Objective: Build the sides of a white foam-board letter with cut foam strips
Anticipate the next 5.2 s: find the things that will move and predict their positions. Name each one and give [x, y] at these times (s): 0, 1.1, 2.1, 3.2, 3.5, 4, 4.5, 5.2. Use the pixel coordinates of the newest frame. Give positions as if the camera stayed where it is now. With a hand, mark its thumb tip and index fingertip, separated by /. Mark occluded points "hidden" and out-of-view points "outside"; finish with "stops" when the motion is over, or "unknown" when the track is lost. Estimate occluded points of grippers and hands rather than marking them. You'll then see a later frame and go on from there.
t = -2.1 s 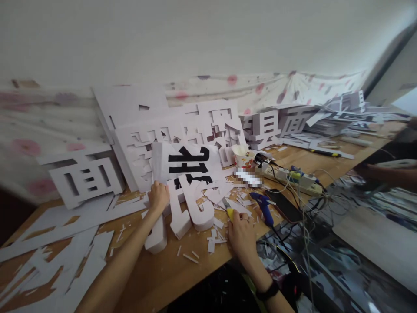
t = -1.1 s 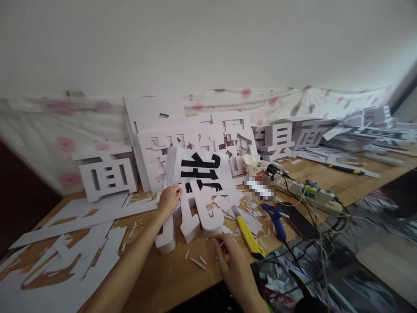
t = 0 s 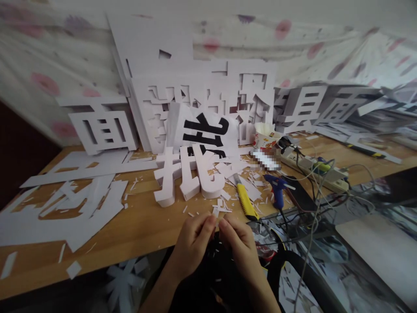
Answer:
blue hot glue gun: [277, 188] [277, 188] [277, 188] [285, 187] [315, 211] [286, 225] [256, 240] [260, 247]
small white foam strip: hidden [258, 234] [221, 224] [201, 223] [212, 221] [211, 219] [211, 224] [209, 219]
left hand: [216, 214]/[209, 237] [254, 234]/[256, 220] [223, 234]/[223, 225] [200, 228]/[198, 224] [211, 224]/[208, 221] [211, 224]/[207, 216] [211, 230]/[207, 219] [208, 225]/[204, 215]

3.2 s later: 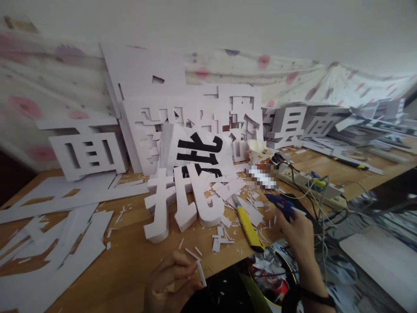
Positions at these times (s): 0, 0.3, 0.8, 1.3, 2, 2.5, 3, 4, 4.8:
blue hot glue gun: [287, 209] [329, 245] [302, 267] [271, 293] [274, 296] hidden hidden [279, 206] [279, 206]
small white foam strip: [201, 273] [216, 270] [216, 275] [216, 284] [212, 274] [209, 270] [206, 270] [183, 228] [176, 173]
left hand: [201, 281]/[199, 274] [215, 277]/[210, 270] [217, 284]/[211, 270] [217, 294]/[211, 277] [211, 283]/[206, 269] [206, 276]/[201, 266] [203, 278]/[198, 268] [179, 230]/[178, 226] [177, 176]/[175, 175]
right hand: [277, 208]/[281, 214] [311, 240]/[297, 243] unknown

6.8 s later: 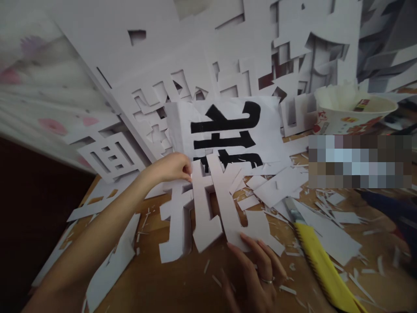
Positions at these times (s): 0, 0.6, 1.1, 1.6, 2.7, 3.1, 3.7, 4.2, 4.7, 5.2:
left hand: [191, 181]/[189, 178] [191, 181]/[188, 181] [186, 174]/[188, 175] [185, 188]/[192, 180] [178, 189]/[194, 179] [182, 190]/[195, 187] [187, 173]/[184, 170] [185, 173]/[188, 168] [139, 159]/[139, 176] [125, 232]/[154, 244]
right hand: [231, 264]/[230, 247] [231, 265]/[229, 248] [233, 267]/[230, 249] [233, 268]/[229, 251] [232, 268]/[228, 254] [233, 269]/[227, 255] [236, 271]/[227, 258] [237, 269]/[226, 255] [236, 268]/[226, 256] [225, 300]/[223, 292]

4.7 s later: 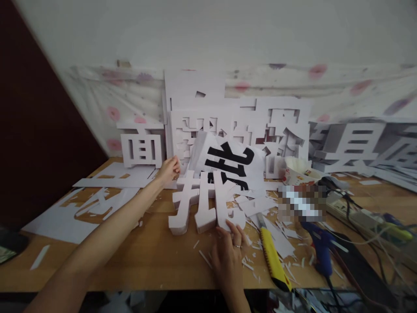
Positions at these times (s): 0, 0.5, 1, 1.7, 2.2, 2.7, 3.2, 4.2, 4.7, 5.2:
left hand: [181, 154]/[176, 164] [191, 178]/[192, 194] [216, 246]/[228, 263] [199, 258]/[219, 265] [195, 266]/[215, 270] [193, 264]/[214, 276] [197, 266]/[206, 263] [183, 250]/[194, 271] [198, 236]/[193, 265] [174, 172]/[171, 180]
right hand: [220, 242]/[217, 230] [220, 235]/[221, 228] [229, 256]/[221, 257] [221, 269]/[215, 264] [218, 273]/[209, 269] [213, 280]/[206, 285] [203, 278]/[198, 281] [279, 272]/[275, 277] unknown

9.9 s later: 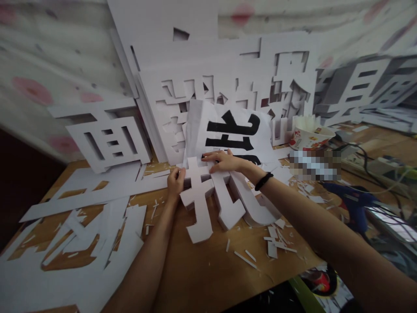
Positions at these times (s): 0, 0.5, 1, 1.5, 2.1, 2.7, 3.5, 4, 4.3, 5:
right hand: [211, 171]/[200, 162] [211, 171]/[200, 162] [211, 167]/[200, 161] [209, 165]/[200, 162] [210, 166]/[200, 162] [210, 170]/[200, 161] [218, 173]/[205, 167] [216, 171]/[205, 167] [220, 190]/[207, 182] [210, 178]/[207, 174]

